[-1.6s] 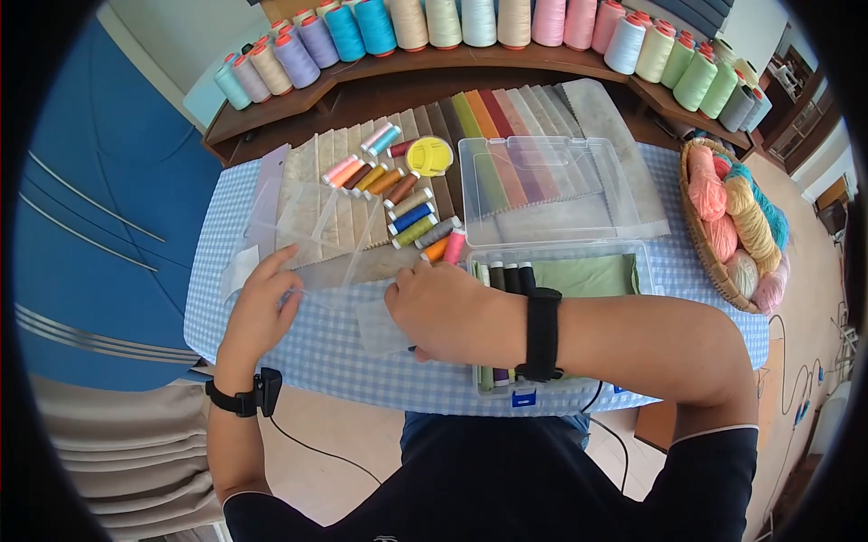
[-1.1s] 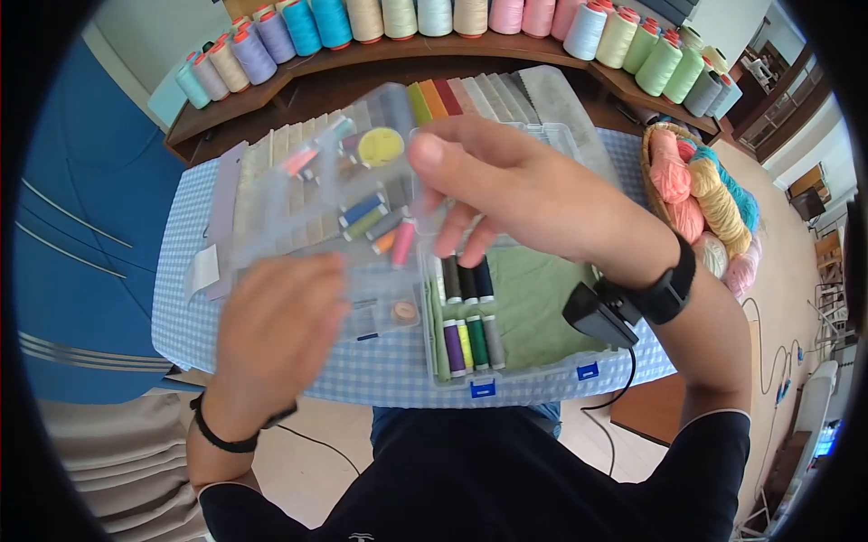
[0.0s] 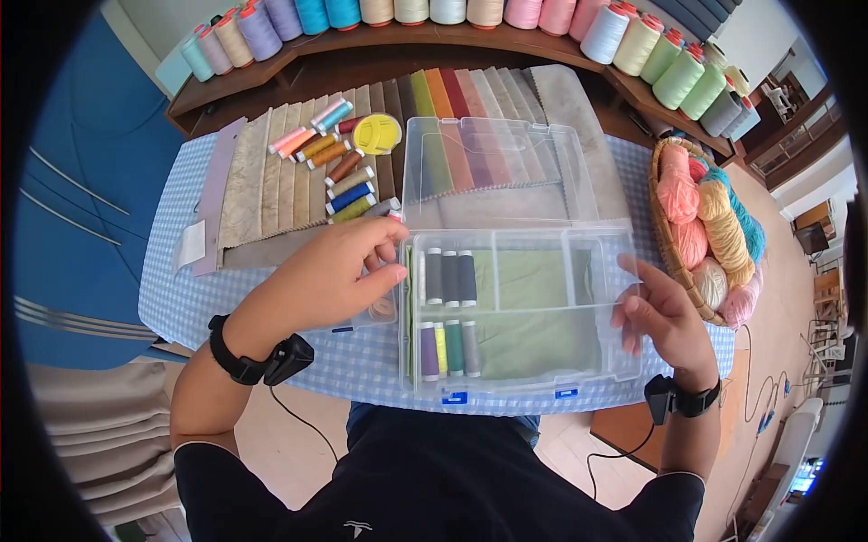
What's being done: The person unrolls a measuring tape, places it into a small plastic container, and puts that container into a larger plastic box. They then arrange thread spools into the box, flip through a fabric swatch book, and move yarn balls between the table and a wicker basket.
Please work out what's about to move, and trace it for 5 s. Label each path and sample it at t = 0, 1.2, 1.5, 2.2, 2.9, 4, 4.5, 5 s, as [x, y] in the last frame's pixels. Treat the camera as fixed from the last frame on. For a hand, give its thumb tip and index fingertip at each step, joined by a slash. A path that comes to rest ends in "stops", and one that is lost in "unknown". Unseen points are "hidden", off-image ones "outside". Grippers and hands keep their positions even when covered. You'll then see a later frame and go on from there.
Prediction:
clear plastic divider tray: [521, 305] [505, 308] [505, 308] [505, 308] [505, 308] [168, 282] [158, 289] [139, 287]
large clear plastic box with blue latches: [505, 312] [505, 312] [506, 306] [508, 311] [506, 311] [172, 284] [161, 291] [140, 289]
small clear plastic container: [364, 314] [364, 314] [364, 314] [364, 314] [364, 314] [364, 314] [364, 314] [335, 302]
left hand: [395, 273]/[403, 239] [409, 207]/[404, 169] [407, 150]/[403, 143] [422, 416]/[438, 391] [445, 397]/[449, 372] [116, 294]/[123, 272] [118, 297]/[126, 286] [157, 298]/[147, 274]
right hand: [627, 301]/[621, 263] [609, 306]/[629, 266] [608, 308]/[608, 286] [583, 406]/[603, 330] [570, 393]/[590, 342] [412, 465]/[362, 363] [422, 401]/[400, 329] [375, 326]/[343, 280]

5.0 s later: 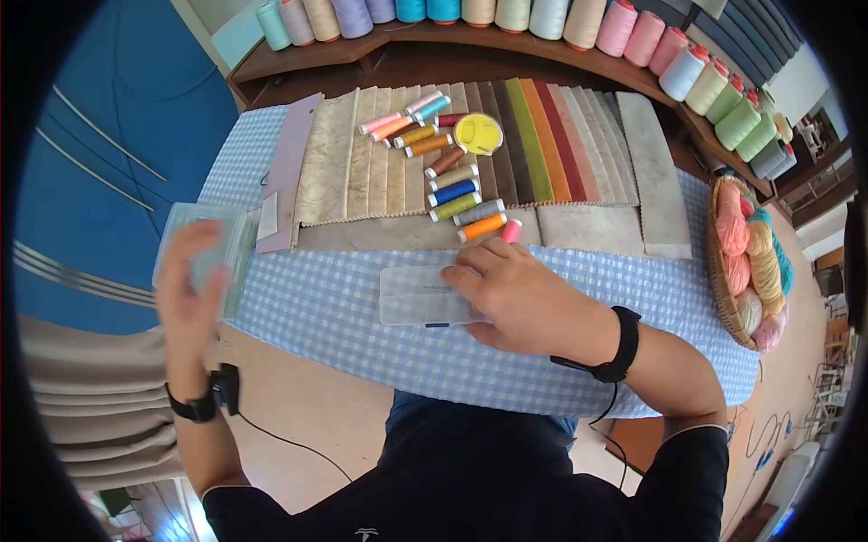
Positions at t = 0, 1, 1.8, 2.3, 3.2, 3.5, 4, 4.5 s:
small clear plastic container: [431, 295] [471, 314] [458, 313] [441, 315] [403, 306] stops
left hand: [222, 270]/[214, 241] [454, 349]/[458, 326] [444, 336]/[441, 326] [423, 332]/[414, 326] [362, 205]/[365, 187] [383, 193]/[386, 182] [373, 110]/[378, 122] [375, 115]/[373, 127]
right hand: [479, 323]/[455, 274] [498, 343]/[488, 302] [488, 353]/[478, 293] [484, 353]/[477, 289] [482, 342]/[480, 292] [484, 344]/[480, 296] [587, 118]/[592, 70] [550, 4]/outside

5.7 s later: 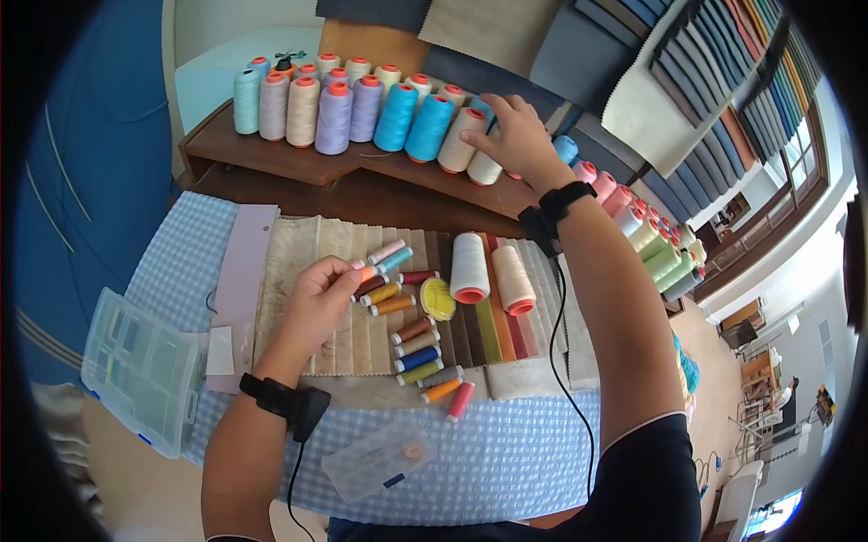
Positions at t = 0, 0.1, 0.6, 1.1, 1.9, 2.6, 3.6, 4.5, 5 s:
beige thread cone: [460, 140] [459, 141] [552, 245] [531, 260] stops
cream thread cone: [486, 165] [483, 167] [582, 255] [562, 282] stops
turquoise thread cone: [395, 118] [395, 118] [395, 118] [395, 118] [397, 124] [395, 196] stops
turquoise thread cone: [429, 129] [429, 129] [429, 129] [429, 129] [443, 173] [417, 251] stops
light pink thread cone: [581, 193] [581, 193] [581, 193] [581, 193] [581, 193] [581, 193] [446, 204] [365, 214] [365, 214]
salmon pink thread cone: [602, 187] [602, 187] [602, 187] [602, 187] [602, 187] [602, 187] [602, 187] [602, 187] [598, 211]
pale blue thread cone: [628, 221] [628, 221] [628, 221] [628, 221] [628, 221] [628, 221] [628, 221] [628, 221] [613, 235]
right hand: [467, 137]/[486, 99] [455, 138]/[475, 102] [549, 220]/[556, 203] [505, 186]/[516, 157] [389, 122]/[418, 96] [528, 169]/[544, 143] [462, 218]/[459, 183] [602, 201]/[620, 173] [598, 197]/[608, 173]

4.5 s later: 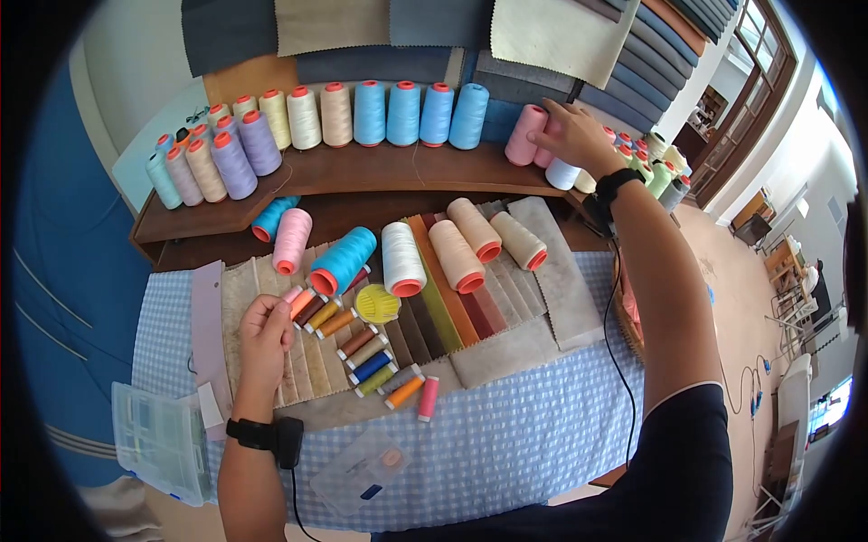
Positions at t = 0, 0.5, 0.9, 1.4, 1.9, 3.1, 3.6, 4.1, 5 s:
pink thread cone: [525, 135] [521, 134] [524, 136] [480, 257] [438, 287] stops
salmon pink thread cone: [547, 152] [543, 149] [544, 152] [525, 279] [500, 287] [507, 273] stops
pale blue thread cone: [562, 172] [560, 171] [560, 173] [566, 284] [535, 302] [574, 316] stops
pale yellow thread cone: [585, 180] [585, 180] [585, 180] [585, 180] [585, 180] [594, 176] [545, 314] stops
light green thread cone: [630, 185] [630, 185] [630, 185] [630, 185] [630, 185] [630, 185] [630, 185] [628, 194] [560, 244]
right hand: [535, 137]/[547, 100] [527, 135]/[531, 105] [537, 139]/[535, 115] [512, 236]/[508, 214] [491, 249]/[491, 231] [596, 174]/[607, 152] [582, 232]/[588, 220] [629, 194]/[642, 172] [584, 234]/[590, 215]

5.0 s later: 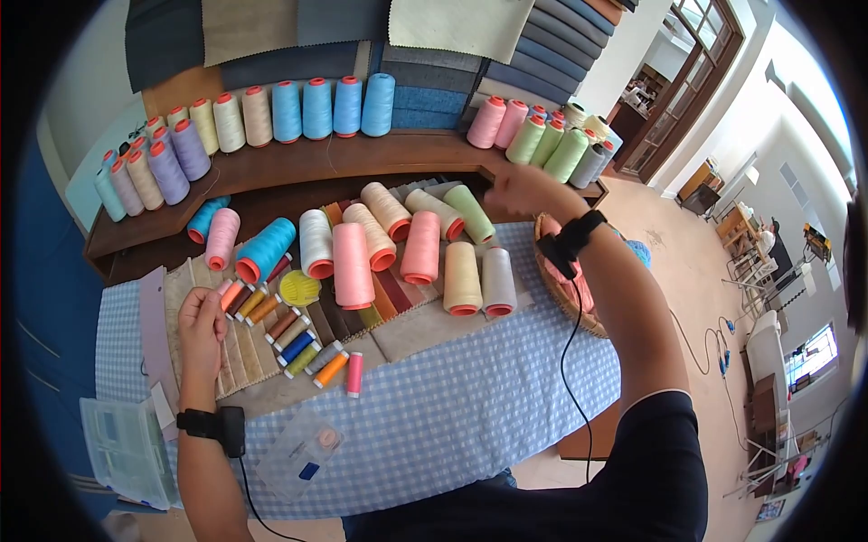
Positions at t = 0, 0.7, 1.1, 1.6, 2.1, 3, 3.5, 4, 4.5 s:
green thread cone: [526, 140] [517, 160] [538, 222] stops
yellow yarn skein: hidden hidden hidden [610, 270] [538, 250] [541, 284] stops
turquoise yarn skein: [610, 254] [610, 254] [610, 254] [610, 254] [610, 254] [503, 256] [471, 261] stops
peach yarn skein: [549, 233] [549, 233] [549, 233] [549, 233] [549, 233] [549, 233] [565, 240] [404, 340] [417, 344]
right hand: [493, 200]/[500, 183] [524, 148]/[538, 133] [535, 198]/[536, 181] [601, 270]/[600, 236] [561, 201]/[568, 179] [546, 211]/[544, 204] [568, 242]/[570, 221] [455, 366]/[433, 348] [590, 305]/[576, 263]

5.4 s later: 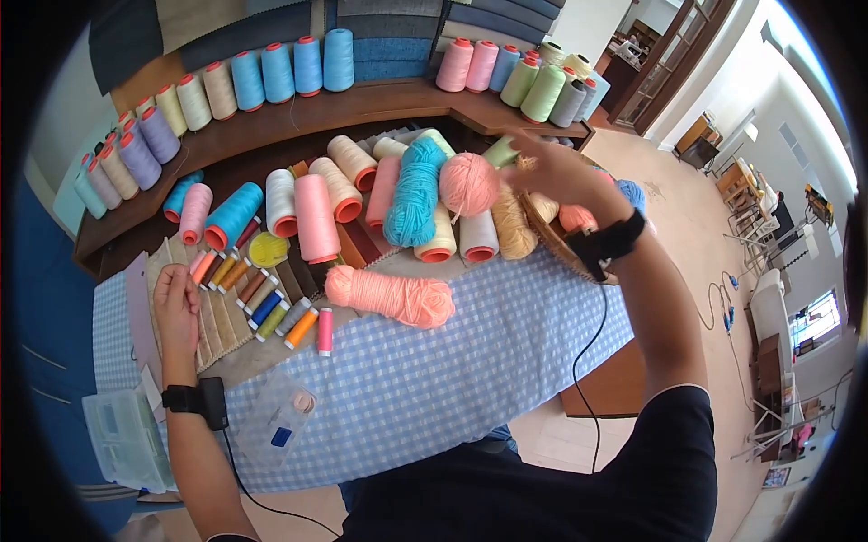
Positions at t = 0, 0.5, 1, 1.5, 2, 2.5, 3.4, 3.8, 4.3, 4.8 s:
coral red yarn skein: [564, 156] [564, 152] [473, 138] stops
blue yarn ball: [629, 196] [629, 196] [621, 202] [617, 205] [611, 168] [349, 242] [364, 235] stops
peach yarn ball: [576, 220] [576, 220] [576, 220] [576, 220] [576, 220] [576, 220] [577, 213] [516, 138] [374, 130] [375, 131]
right hand: [504, 187]/[501, 135] [565, 174]/[569, 147] [520, 143]/[515, 130] [605, 196]/[603, 168] [604, 170]/[608, 140] [362, 262]/[332, 201] [574, 228]/[578, 203] [519, 161]/[509, 104] [404, 129]/[402, 101] [635, 226]/[643, 200]

